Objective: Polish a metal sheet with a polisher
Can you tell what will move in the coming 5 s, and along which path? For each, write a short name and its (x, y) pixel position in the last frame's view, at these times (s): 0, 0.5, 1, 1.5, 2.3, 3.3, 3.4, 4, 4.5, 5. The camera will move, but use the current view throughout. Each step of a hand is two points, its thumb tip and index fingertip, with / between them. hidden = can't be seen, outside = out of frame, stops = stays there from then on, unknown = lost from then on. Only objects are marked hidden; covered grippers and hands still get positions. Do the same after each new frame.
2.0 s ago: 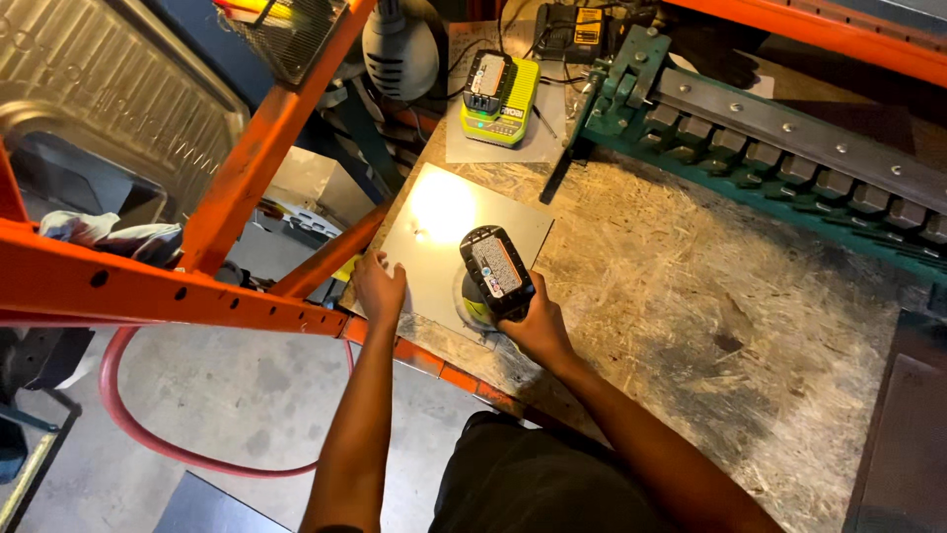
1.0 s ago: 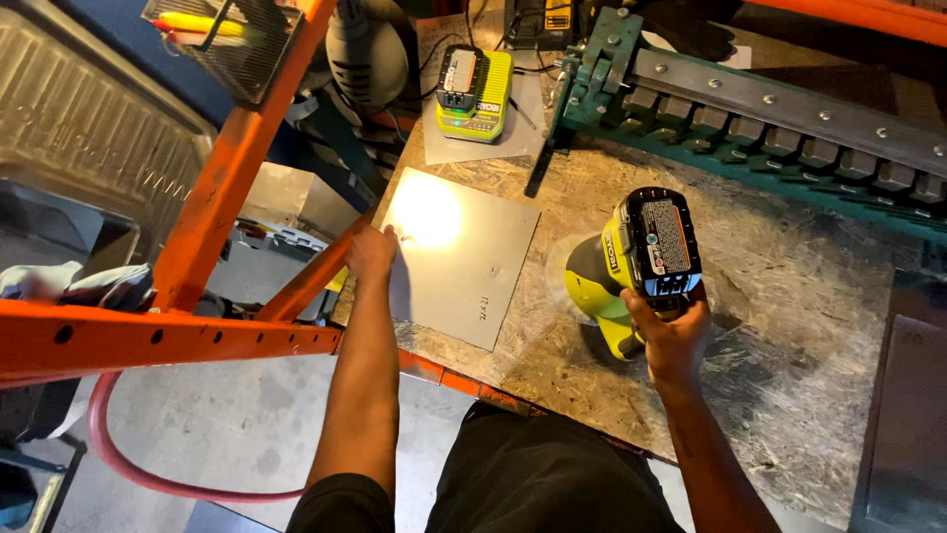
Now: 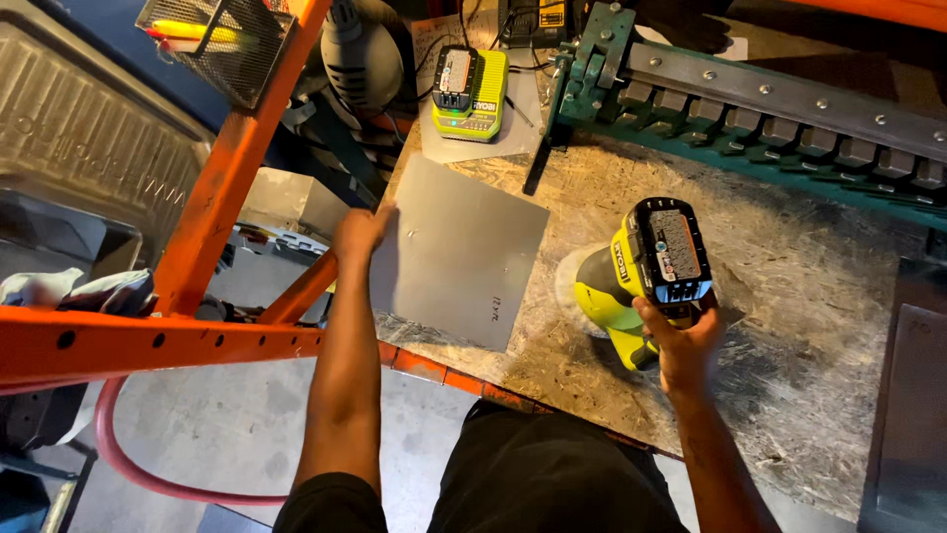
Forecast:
yellow-green cordless polisher: (639, 278) (716, 309) (892, 402) outside outside (834, 437) (817, 430) (808, 421) (823, 423) (811, 406)
square metal sheet: (459, 253) (479, 247) (634, 288) (719, 328) (698, 320) (716, 330) stops
left hand: (387, 207)/(373, 233) (428, 222)/(414, 236) (567, 260)/(524, 271) (654, 288)/(629, 297) (637, 303)/(622, 297) (846, 355)/(867, 348) (814, 337)/(834, 336) (810, 330)/(837, 336) (841, 350)/(868, 351) (665, 351)/(667, 337)
right hand: (631, 296)/(668, 282) (710, 326)/(753, 313) (901, 437)/outside outside outside (858, 504)/(857, 443) (836, 494)/(838, 438) (816, 475)/(829, 425) (780, 455)/(820, 424) (806, 436)/(842, 416)

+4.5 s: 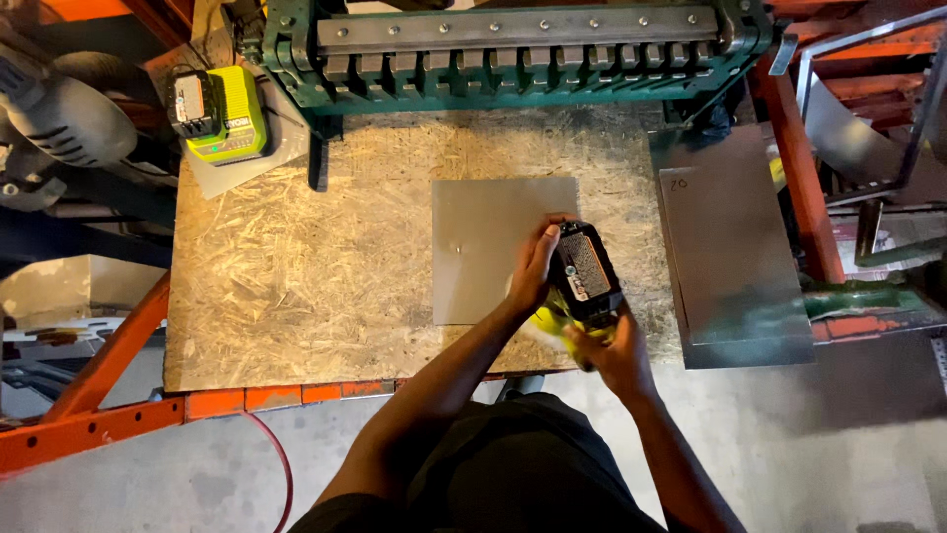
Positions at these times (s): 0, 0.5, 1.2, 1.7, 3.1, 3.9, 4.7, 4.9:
yellow-green cordless polisher: (577, 293) (576, 282) (560, 273) (564, 245) (533, 233) (513, 266) (499, 190) (484, 189)
left hand: (555, 227)/(580, 220) (476, 285)/(473, 272) (474, 311)/(468, 279) (475, 313)/(466, 283) (471, 313)/(464, 282) (447, 313)/(443, 290) (445, 320)/(443, 291) (444, 322)/(443, 291)
right hand: (562, 334)/(590, 294) (577, 310)/(603, 281) (562, 299)/(582, 283) (569, 267)/(596, 243) (533, 259)/(558, 238) (510, 292)/(532, 278) (483, 201)/(522, 178) (474, 204)/(509, 181)

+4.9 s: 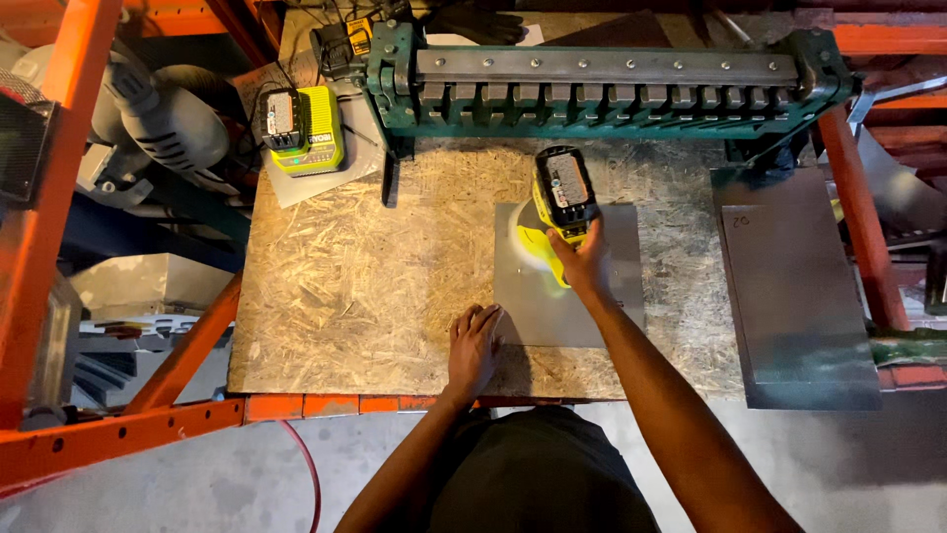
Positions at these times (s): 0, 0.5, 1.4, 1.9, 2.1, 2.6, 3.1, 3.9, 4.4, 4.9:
yellow-green cordless polisher: (555, 215) (546, 206) (539, 255) (531, 294) (543, 298) (530, 305) (544, 287) (545, 232) (531, 206) (546, 209)
left hand: (500, 342)/(501, 312) (499, 347)/(500, 321) (472, 335)/(479, 316) (471, 317)/(477, 305) (475, 320)/(482, 310) (473, 322)/(481, 306) (484, 339)/(489, 321) (497, 354)/(504, 332) stops
right hand: (545, 229)/(579, 208) (537, 224)/(569, 196) (526, 274)/(554, 247) (531, 326)/(558, 297) (544, 329)/(570, 303) (528, 335)/(554, 306) (544, 314)/(572, 289) (541, 249)/(565, 222) (521, 223)/(546, 200) (536, 224)/(565, 201)

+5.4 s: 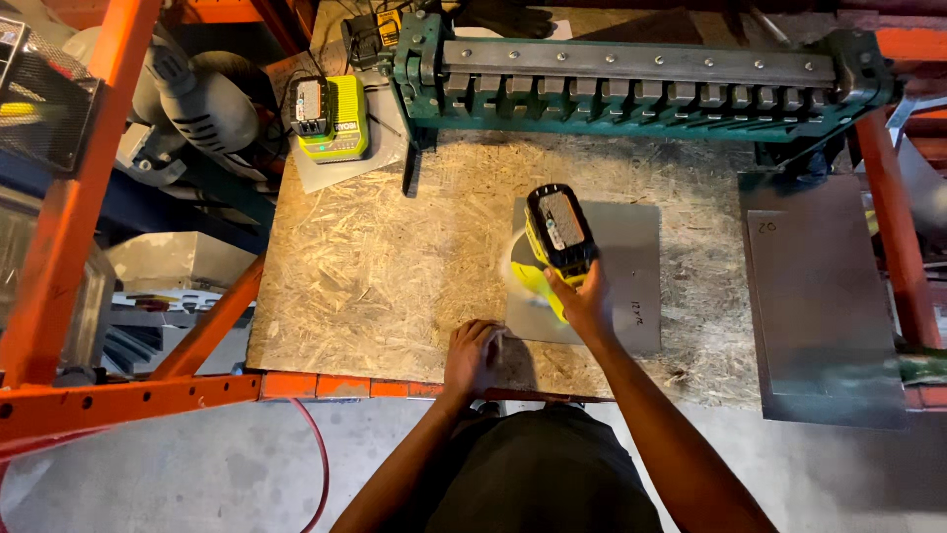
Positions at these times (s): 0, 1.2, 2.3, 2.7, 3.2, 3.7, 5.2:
yellow-green cordless polisher: (550, 250) (552, 274) (566, 194) (557, 234) (543, 280) (571, 280) (614, 253)
left hand: (496, 347)/(509, 332) (504, 345)/(512, 331) (507, 352)/(516, 333) (494, 346)/(513, 335) (493, 342)/(486, 321) (513, 346)/(510, 316) (525, 334)/(526, 325)
right hand: (546, 268)/(571, 239) (549, 299)/(578, 270) (558, 210)/(587, 190) (550, 253)/(578, 229) (547, 308)/(570, 275) (573, 309)/(598, 274) (604, 272)/(640, 255)

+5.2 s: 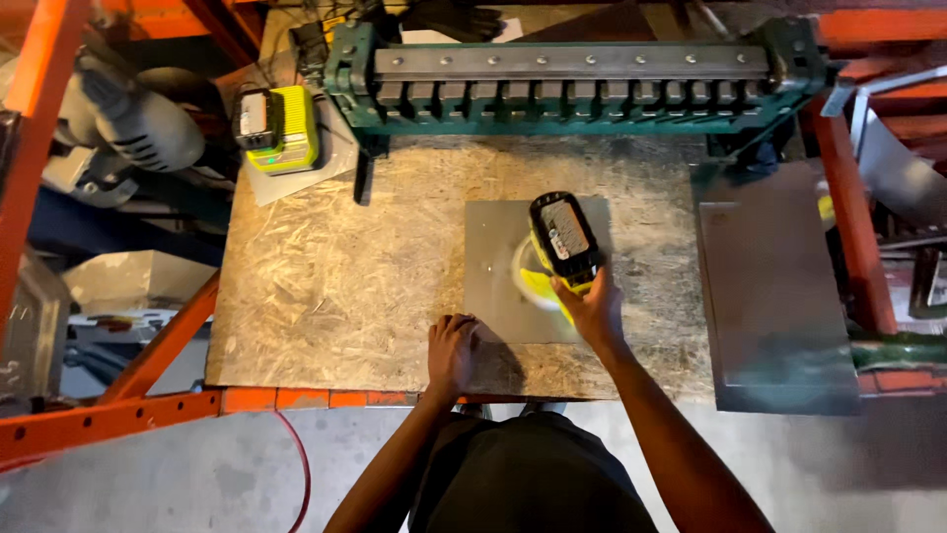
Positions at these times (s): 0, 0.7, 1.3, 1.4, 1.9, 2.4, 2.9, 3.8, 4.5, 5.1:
yellow-green cordless polisher: (558, 255) (586, 298) (603, 232) (609, 222) (619, 221) (627, 292) (596, 299) (568, 209) (565, 292) (533, 276)
right hand: (548, 275)/(585, 256) (581, 329)/(614, 306) (595, 249)/(626, 229) (601, 237)/(631, 220) (610, 234)/(643, 222) (617, 312)/(651, 306) (591, 319)/(623, 307) (566, 222)/(598, 208) (557, 314)/(588, 301) (524, 302)/(557, 283)

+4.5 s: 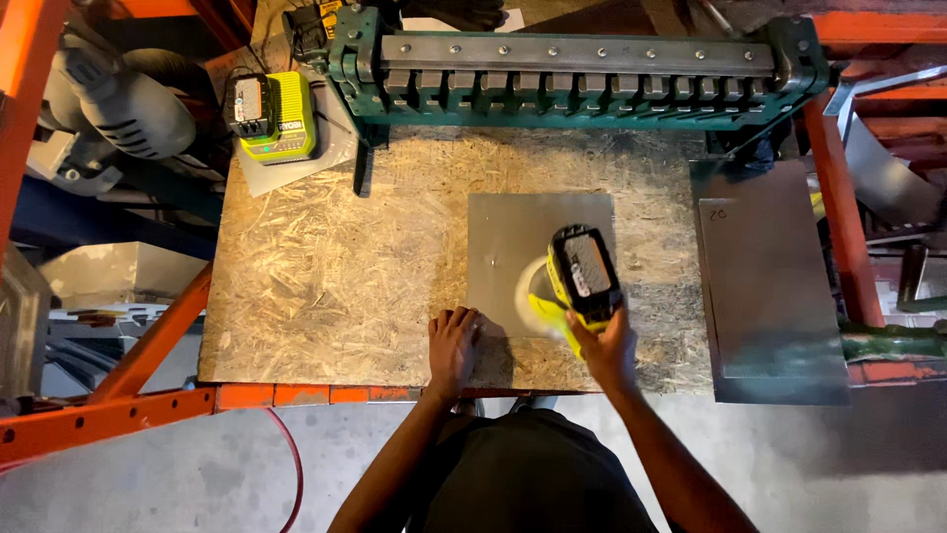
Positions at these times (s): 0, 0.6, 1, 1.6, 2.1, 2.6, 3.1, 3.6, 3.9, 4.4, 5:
yellow-green cordless polisher: (573, 287) (542, 271) (535, 215) (492, 200) (510, 253) (507, 296) (520, 265) (524, 211) (537, 195) (560, 244) (573, 299)
left hand: (481, 330)/(479, 321) (473, 328)/(478, 322) (477, 328)/(479, 324) (469, 330)/(472, 322) (461, 338)/(457, 327) (447, 326)/(451, 312) (467, 340)/(473, 323) (471, 343)/(475, 325) (472, 338)/(472, 325) (475, 337)/(476, 322) (477, 334)/(475, 316)
right hand: (565, 309)/(596, 296) (534, 298)/(566, 278) (526, 231)/(555, 215) (491, 220)/(517, 198) (500, 279)/(531, 246) (506, 329)/(538, 297) (518, 294)/(549, 269) (522, 228)/(545, 207) (536, 204)/(560, 194) (551, 259)/(582, 238) (567, 327)/(602, 305)

